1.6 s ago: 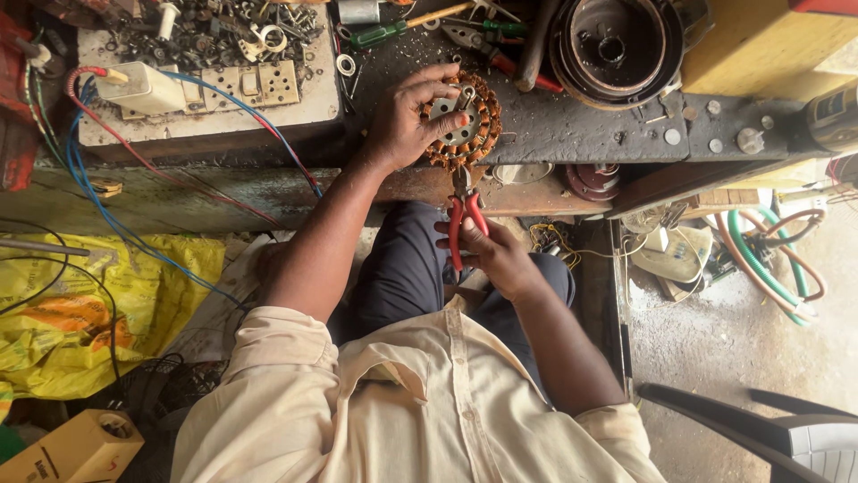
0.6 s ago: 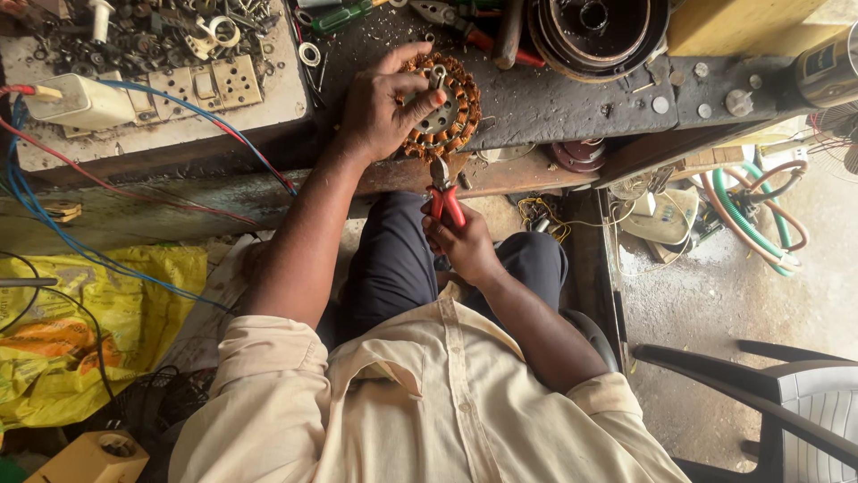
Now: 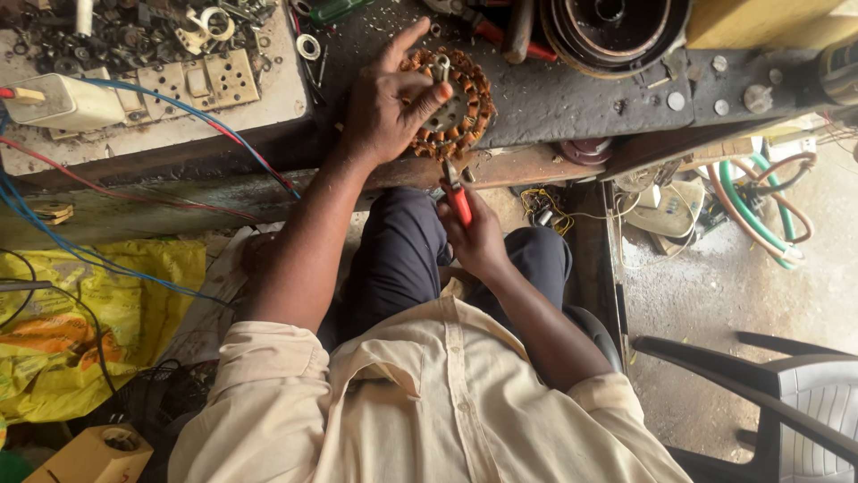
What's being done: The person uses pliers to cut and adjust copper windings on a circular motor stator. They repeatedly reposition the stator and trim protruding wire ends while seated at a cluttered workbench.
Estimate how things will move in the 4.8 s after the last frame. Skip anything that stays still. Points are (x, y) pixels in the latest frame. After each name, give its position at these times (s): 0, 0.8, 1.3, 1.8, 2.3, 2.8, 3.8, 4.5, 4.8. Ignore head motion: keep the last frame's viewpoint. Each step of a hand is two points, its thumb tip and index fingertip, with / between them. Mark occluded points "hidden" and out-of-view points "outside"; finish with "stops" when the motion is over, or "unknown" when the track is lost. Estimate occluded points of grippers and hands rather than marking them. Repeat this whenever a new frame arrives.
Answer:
left hand: (444, 91)/(422, 108) (456, 99)/(441, 86) (455, 99)/(444, 82) (460, 126)/(457, 95) (463, 130)/(459, 97) (467, 128)/(459, 96) (464, 124)/(456, 93) stops
right hand: (446, 216)/(446, 188) (454, 220)/(453, 191) (456, 216)/(457, 186) (473, 215)/(469, 195) (462, 211)/(455, 195) (449, 222)/(447, 208) (454, 216)/(446, 198) (456, 222)/(451, 195) (458, 220)/(451, 193)

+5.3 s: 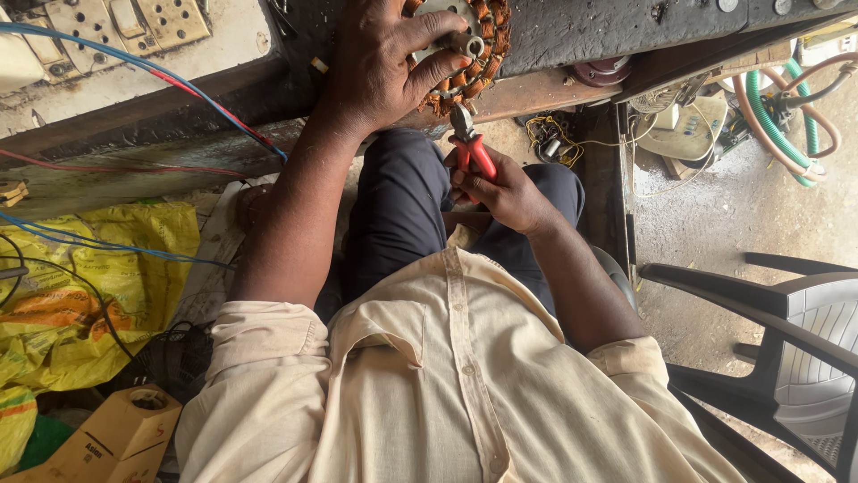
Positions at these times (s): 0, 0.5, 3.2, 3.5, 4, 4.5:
copper-wound motor stator: (452, 40) (454, 38) hidden (448, 33) (434, 34) (438, 34)
red-handled cutting pliers: (469, 149) (466, 147) (456, 146) (481, 186) (498, 208) (486, 205)
right hand: (456, 178)/(447, 161) (450, 179)/(448, 159) (443, 159)/(443, 135) (474, 196)/(469, 189) (489, 235)/(489, 207) (481, 224)/(474, 209)

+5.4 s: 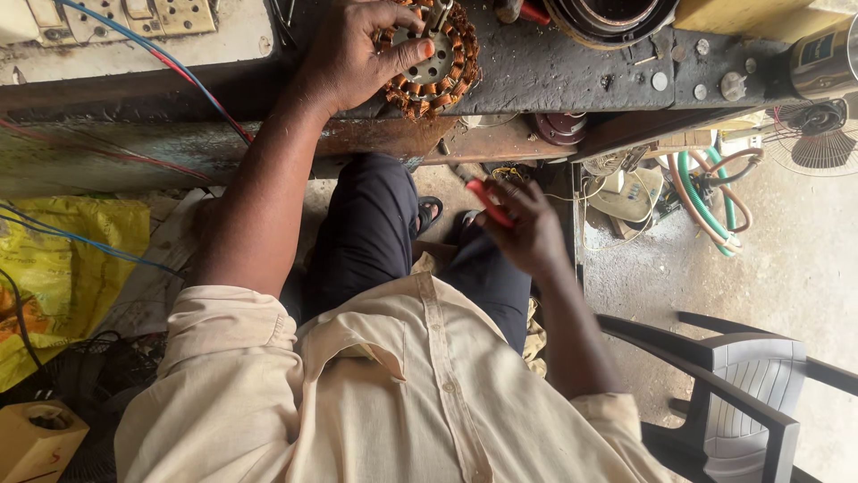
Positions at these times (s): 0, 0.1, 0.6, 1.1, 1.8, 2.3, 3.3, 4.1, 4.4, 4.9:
red-handled cutting pliers: (485, 197) (498, 178) (506, 134) (491, 138) (512, 134) (473, 200) (459, 213) stops
right hand: (482, 221)/(490, 183) (490, 205)/(500, 162) (501, 155)/(521, 118) (499, 155)/(513, 120) (505, 161)/(527, 126) (466, 221)/(465, 212) (452, 225)/(448, 223) (449, 229)/(445, 225) (450, 230)/(447, 216) (455, 229)/(451, 213)

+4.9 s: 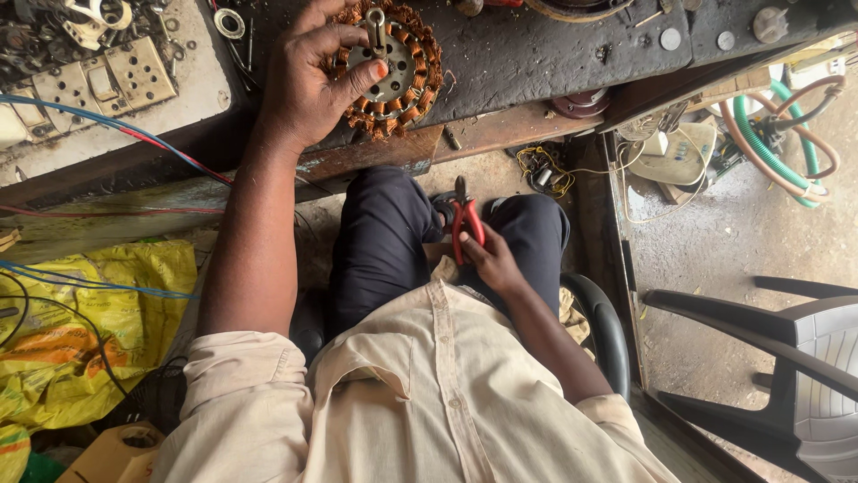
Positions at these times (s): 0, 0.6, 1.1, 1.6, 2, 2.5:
red-handled cutting pliers: (465, 217) (460, 141) (461, 128) (489, 118) (504, 170) (445, 187)
left hand: (386, 69)/(370, 40) (382, 73)/(374, 48) (379, 69)/(372, 52) (378, 71)/(373, 54) (381, 70)/(376, 57) (385, 79)/(380, 66)
right hand: (462, 232)/(457, 215) (462, 172)/(450, 163) (462, 162)/(452, 145) (488, 148)/(479, 128) (497, 200)/(501, 165) (453, 222)/(444, 194)

